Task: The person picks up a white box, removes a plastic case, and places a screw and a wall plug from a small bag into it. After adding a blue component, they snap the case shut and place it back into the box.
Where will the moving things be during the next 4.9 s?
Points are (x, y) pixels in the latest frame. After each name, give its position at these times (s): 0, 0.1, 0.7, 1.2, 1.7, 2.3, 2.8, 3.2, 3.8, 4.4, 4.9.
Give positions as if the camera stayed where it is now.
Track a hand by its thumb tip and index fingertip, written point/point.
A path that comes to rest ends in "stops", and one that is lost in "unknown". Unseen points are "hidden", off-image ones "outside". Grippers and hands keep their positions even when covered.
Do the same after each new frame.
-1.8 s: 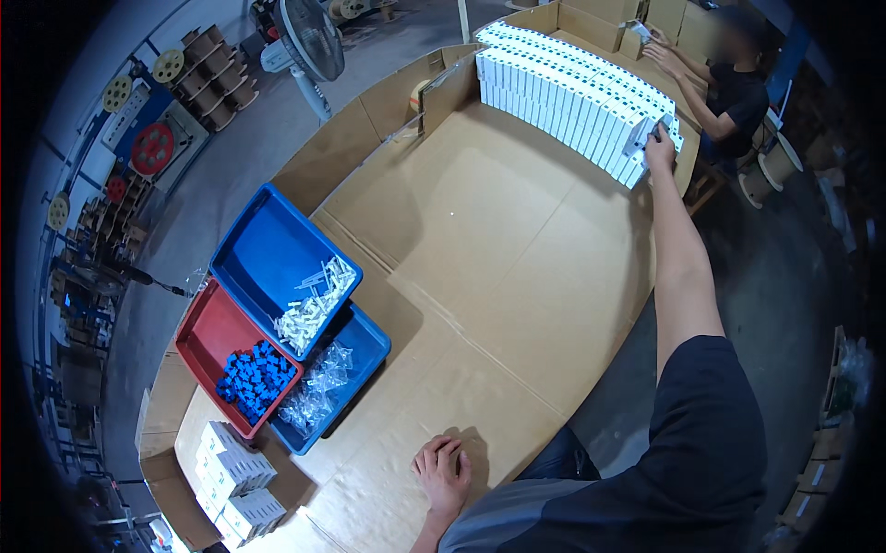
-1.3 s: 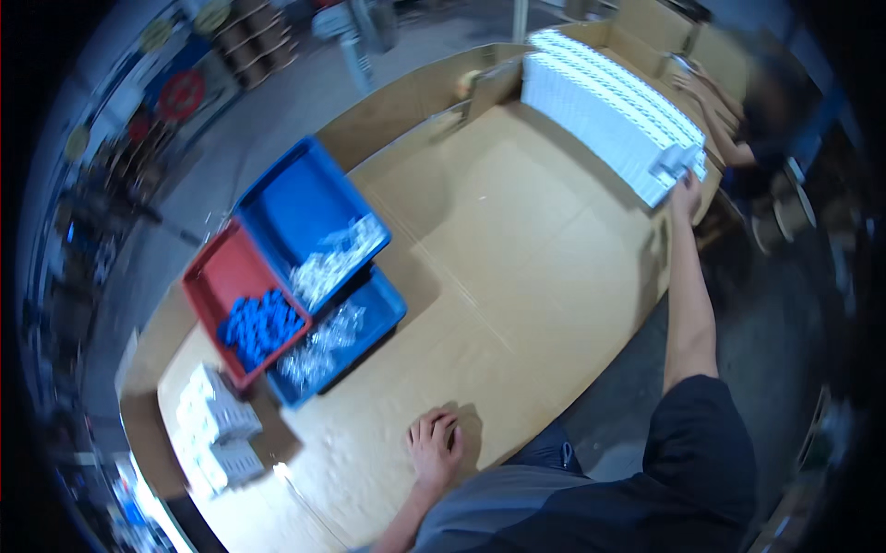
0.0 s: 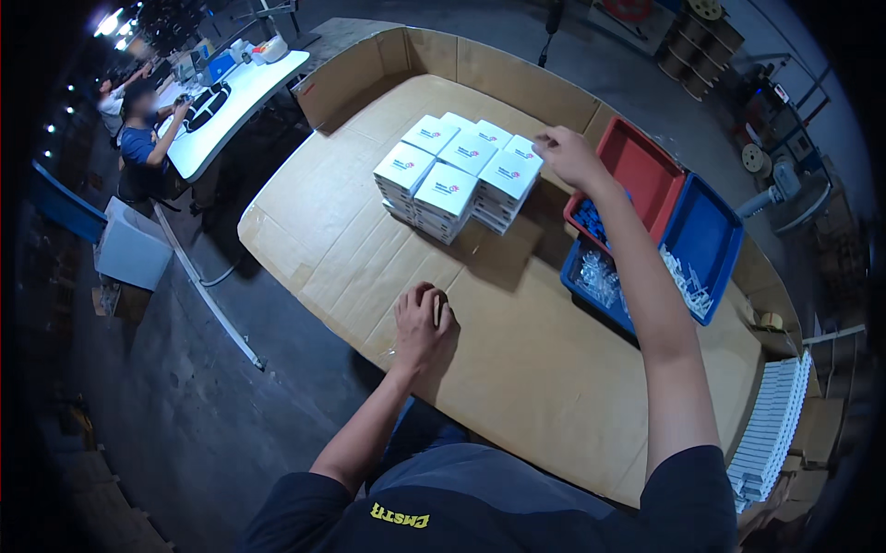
white plastic case base: (493, 137) (493, 137) (484, 131) (552, 99) (645, 313) (570, 405) (560, 407) (576, 402) (586, 391) (592, 364) (590, 380)
white plastic case lid: (493, 133) (493, 133) (484, 128) (554, 94) (652, 317) (574, 410) (566, 412) (580, 405) (591, 395) (597, 366) (597, 382)
left hand: (445, 307)/(439, 294) (445, 309)/(439, 295) (444, 313)/(436, 299) (447, 310)/(441, 296) (498, 338)/(506, 331) (570, 393)/(570, 410) (563, 401)/(565, 412) (575, 392)/(578, 403) (588, 382)/(592, 387) (594, 377)/(596, 335) (587, 403)/(595, 350)
right hand: (536, 151)/(540, 140) (506, 136)/(520, 121) (482, 144)/(496, 137) (548, 112)/(562, 96) (663, 321)/(675, 287) (559, 433)/(597, 392) (547, 438)/(587, 395) (560, 431)/(597, 390) (586, 422)/(602, 375) (579, 398)/(598, 367) (583, 421)/(595, 380)

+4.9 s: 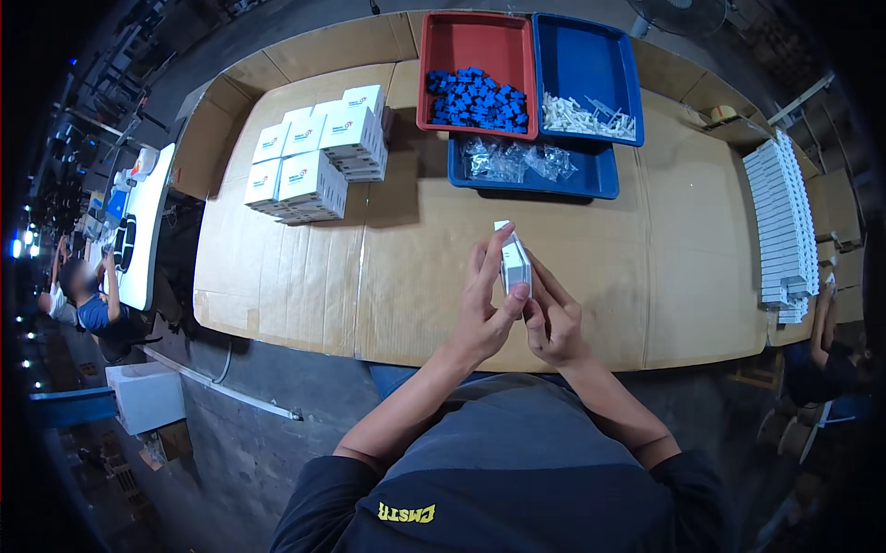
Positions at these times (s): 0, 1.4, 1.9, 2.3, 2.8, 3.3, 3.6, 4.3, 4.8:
white plastic case base: (512, 260) (496, 292) (482, 261) (490, 274) (494, 264) (477, 253) (488, 247) (477, 256) (480, 252)
white plastic case lid: (522, 259) (507, 291) (495, 259) (507, 274) (508, 262) (489, 248) (500, 243) (486, 253) (492, 253)
left hand: (524, 285)/(504, 227) (503, 323)/(492, 253) (495, 307)/(471, 224) (467, 261)/(507, 242) (469, 252)/(513, 241) (477, 246)/(469, 221) (465, 234)/(508, 235) (464, 247)/(497, 252) (469, 247)/(465, 215)
right hand: (530, 306)/(523, 258) (521, 297)/(493, 279) (516, 283)/(503, 246) (491, 318)/(515, 240) (504, 312)/(503, 228) (518, 267)/(516, 213) (506, 279)/(502, 233) (502, 275)/(495, 244) (504, 285)/(498, 241)

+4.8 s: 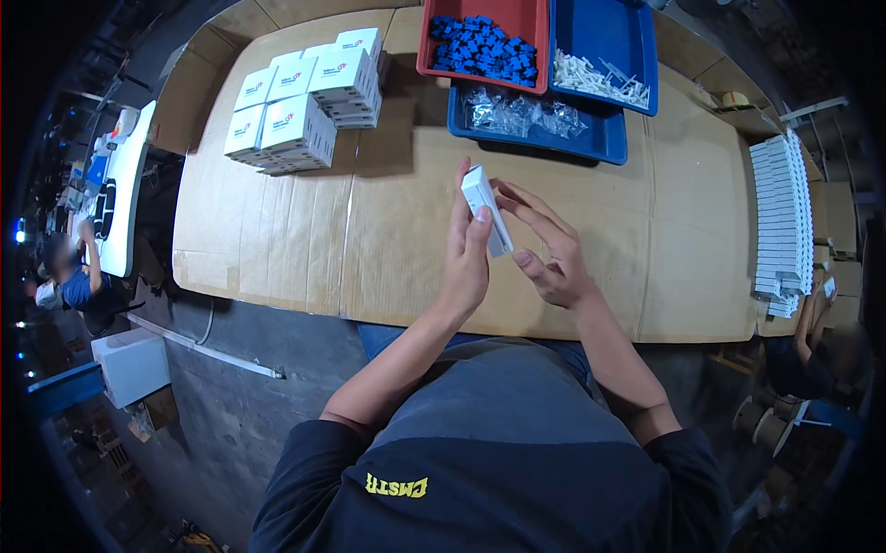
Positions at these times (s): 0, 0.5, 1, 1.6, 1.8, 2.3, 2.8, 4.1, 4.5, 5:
white plastic case base: (483, 209) (491, 210) (498, 218) (500, 222) (498, 235) (475, 266) (499, 197) (495, 235) (506, 213) (513, 211)
white plastic case lid: (496, 210) (501, 207) (507, 216) (512, 218) (512, 231) (489, 264) (510, 200) (499, 230) (514, 212) (524, 214)
left hand: (472, 202)/(466, 168) (496, 225)/(482, 179) (511, 244)/(486, 185) (522, 267)/(470, 173) (525, 278)/(487, 180) (502, 301)/(479, 211) (490, 219)/(494, 187) (461, 198)/(516, 209) (484, 214)/(509, 213) (505, 196)/(535, 206)
right hand: (508, 246)/(503, 198) (505, 249)/(503, 207) (515, 255)/(509, 213) (554, 235)/(533, 195) (517, 243)/(497, 210) (483, 297)/(475, 222) (492, 255)/(534, 167) (528, 226)/(533, 195) (517, 256)/(520, 209) (509, 248)/(524, 189)

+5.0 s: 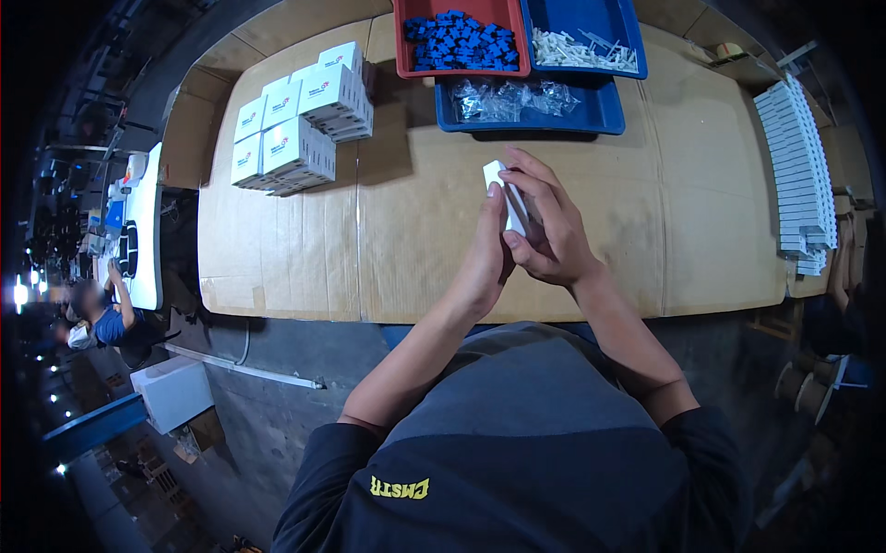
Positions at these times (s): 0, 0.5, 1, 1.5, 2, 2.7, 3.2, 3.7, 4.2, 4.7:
white plastic case base: (504, 198) (507, 203) (504, 194) (504, 201) (495, 209) (495, 205) (488, 220) (487, 228) (473, 200) (504, 233)
white plastic case lid: (515, 199) (516, 203) (514, 193) (515, 201) (505, 207) (506, 202) (498, 216) (499, 225) (489, 199) (520, 229)
left hand: (492, 184)/(528, 189) (497, 194)/(524, 198) (507, 203)/(495, 167) (507, 215)/(496, 167) (498, 217)/(480, 173) (510, 226)/(469, 165) (516, 269)/(477, 172) (492, 258)/(478, 186) (482, 228)/(456, 166) (466, 205)/(521, 195)
right hand: (503, 235)/(510, 174) (521, 236)/(509, 177) (537, 240)/(529, 154) (517, 246)/(519, 174) (512, 248)/(503, 191) (543, 211)/(523, 183) (496, 220)/(492, 193) (503, 232)/(486, 208) (508, 233)/(502, 188) (505, 283)/(503, 188)

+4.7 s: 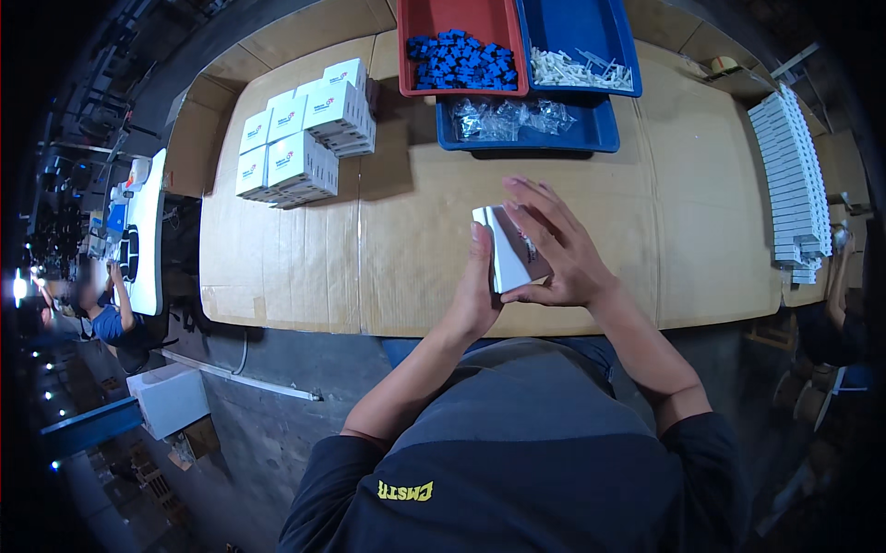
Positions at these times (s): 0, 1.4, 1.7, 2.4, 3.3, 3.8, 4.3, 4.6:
white plastic case base: (503, 250) (481, 224) (470, 217) (464, 217) (469, 225) (465, 233) (469, 229) (501, 246)
white plastic case lid: (518, 246) (494, 219) (481, 212) (477, 215) (481, 221) (480, 228) (481, 221) (516, 243)
left hand: (467, 223)/(520, 214) (475, 217)/(499, 215) (464, 212)/(494, 219) (481, 237)/(438, 178) (479, 253)/(452, 184) (472, 258)/(450, 190) (483, 256)/(453, 182) (513, 301)/(486, 202)
right hand: (503, 298)/(503, 207) (508, 256)/(499, 208) (503, 240)/(493, 205) (519, 250)/(496, 201) (489, 276)/(492, 225) (498, 272)/(491, 228) (511, 261)/(492, 216) (536, 227)/(491, 235)

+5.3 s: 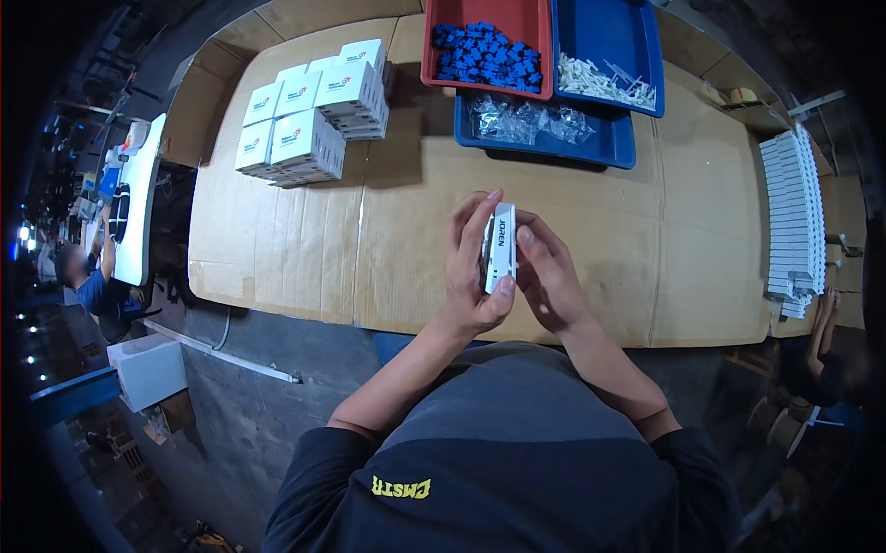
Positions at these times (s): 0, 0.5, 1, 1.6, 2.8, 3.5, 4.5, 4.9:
white plastic case base: (498, 247) (491, 262) (496, 241) (548, 255) (502, 244) (495, 237) (475, 241) (475, 241)
white plastic case lid: (509, 246) (500, 248) (504, 235) (539, 252) (564, 227) (557, 268) stops
small clear bag of screws: hidden hidden hidden hidden hidden (570, 125) (567, 141) (531, 211)
left hand: (520, 280)/(491, 194) (510, 287)/(482, 206) (505, 269)/(479, 189) (503, 234)/(540, 230) (493, 259)/(469, 210) (492, 276)/(468, 223) (490, 245)/(478, 217) (523, 219)/(530, 221)
right hand: (524, 229)/(499, 212) (498, 259)/(492, 221) (513, 241)/(501, 205) (505, 298)/(521, 196) (551, 245)/(577, 236) (574, 240)/(577, 235) (591, 134)/(584, 129) (604, 174)/(596, 162)

